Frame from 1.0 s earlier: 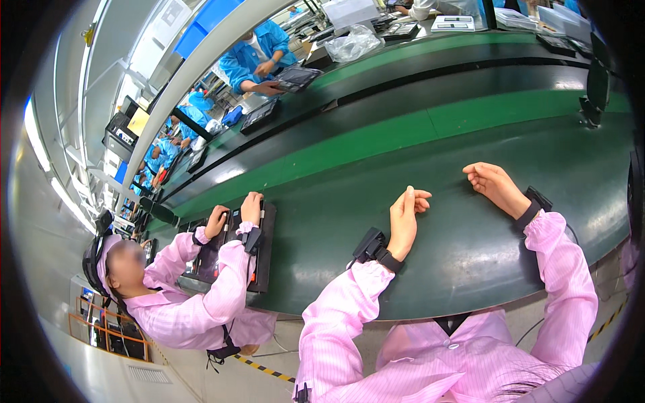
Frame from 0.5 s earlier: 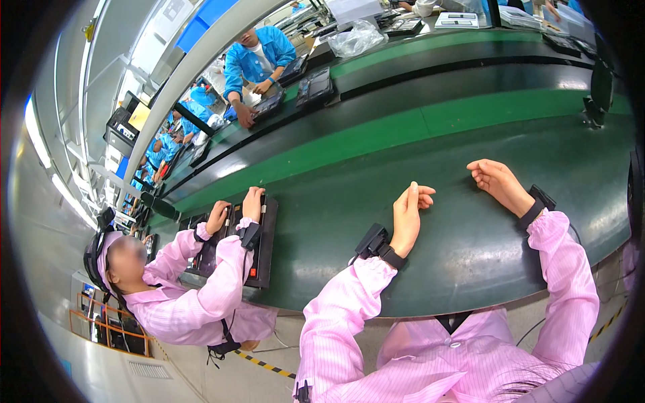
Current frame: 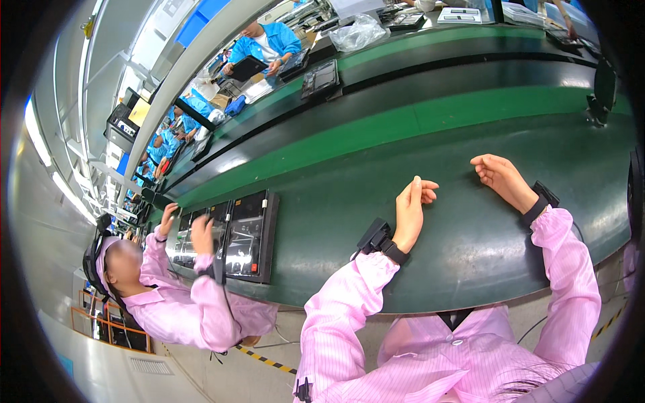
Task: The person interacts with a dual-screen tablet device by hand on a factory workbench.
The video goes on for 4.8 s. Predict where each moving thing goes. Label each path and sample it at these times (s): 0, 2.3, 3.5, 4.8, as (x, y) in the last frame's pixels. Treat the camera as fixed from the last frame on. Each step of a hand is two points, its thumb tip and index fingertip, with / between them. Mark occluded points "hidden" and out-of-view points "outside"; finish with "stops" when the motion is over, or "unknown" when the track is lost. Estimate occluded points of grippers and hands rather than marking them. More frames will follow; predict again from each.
left hand: (415, 177)/(435, 187) (415, 176)/(434, 186) (414, 178)/(431, 186) (383, 171)/(398, 176)
right hand: (485, 158)/(474, 163) (485, 157)/(473, 162) (484, 159)/(471, 163) (499, 144)/(489, 150)

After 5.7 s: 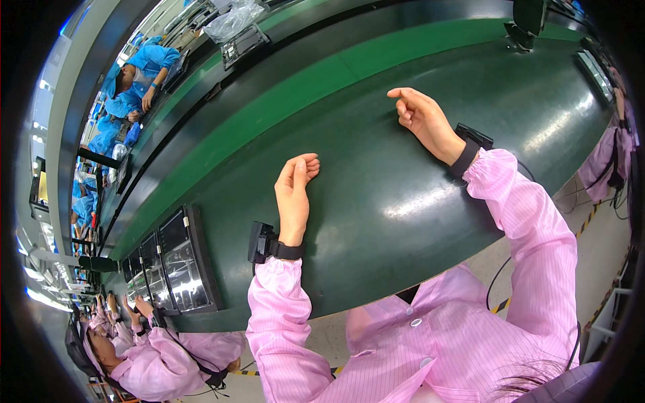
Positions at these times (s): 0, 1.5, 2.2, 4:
left hand: (300, 160)/(314, 156) (305, 162)/(325, 164) (313, 164)/(331, 168) (316, 167)/(333, 170)
right hand: (404, 91)/(388, 95) (390, 106)/(377, 112) (388, 111)/(376, 119) unknown

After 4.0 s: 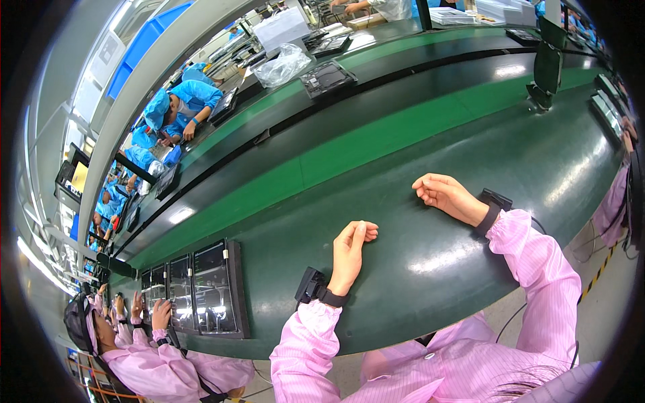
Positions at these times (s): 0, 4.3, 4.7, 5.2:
left hand: (362, 223)/(375, 227) (345, 231)/(359, 235) stops

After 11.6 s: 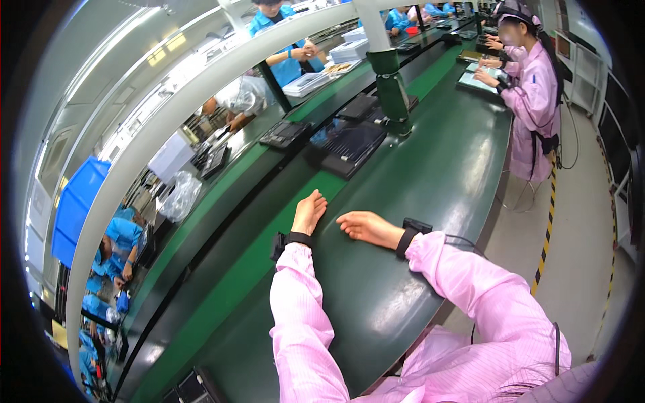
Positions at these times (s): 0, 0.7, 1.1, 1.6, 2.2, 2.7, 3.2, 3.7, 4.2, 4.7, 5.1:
black tray holding two tablets: (363, 129) (350, 133) (320, 157) (287, 220) (299, 303) (315, 335) (329, 330) (325, 333) (326, 330) stops
left hand: (315, 189)/(320, 195) (329, 172)/(333, 172) (277, 205)/(283, 204) (244, 282)/(242, 276) (269, 386)/(261, 373) (255, 372)/(252, 370) (277, 358)/(241, 355) (248, 341)/(240, 332) (241, 341)/(246, 336) (241, 348)/(239, 338) (264, 355)/(246, 339)
right hand: (347, 217)/(339, 222) (348, 219)/(338, 225) (349, 217)/(338, 224) (354, 211)/(339, 216) (384, 191)/(374, 190) (398, 241)/(387, 226) (399, 249)/(390, 229) (373, 279)/(355, 266) (360, 266)/(345, 246) (332, 258)/(322, 243) (321, 286)/(307, 275)

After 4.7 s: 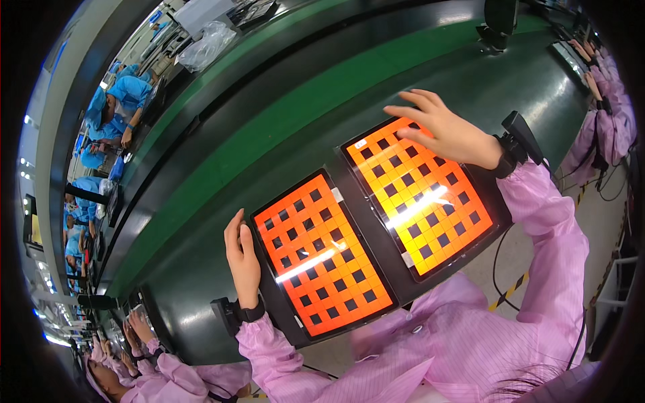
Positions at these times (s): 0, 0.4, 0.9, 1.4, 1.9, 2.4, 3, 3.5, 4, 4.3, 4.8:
left hand: (246, 226)/(245, 212) (274, 240)/(255, 216) (310, 222)/(298, 192) (333, 209)/(316, 179) (348, 251)/(338, 217) (376, 324)/(373, 287) (347, 342)/(337, 321) (331, 349)/(316, 328) (327, 348)/(315, 330) (312, 343)/(305, 321) (298, 322)/(298, 296)
right hand: (405, 135)/(394, 113) (378, 166)/(361, 145) (406, 151)/(393, 130) (434, 139)/(421, 117) (462, 175)/(451, 157) (498, 246)/(485, 225) (451, 291)/(435, 267) (496, 248)/(487, 224) (457, 289)/(440, 260) (451, 291)/(434, 263) (440, 265)/(419, 240)

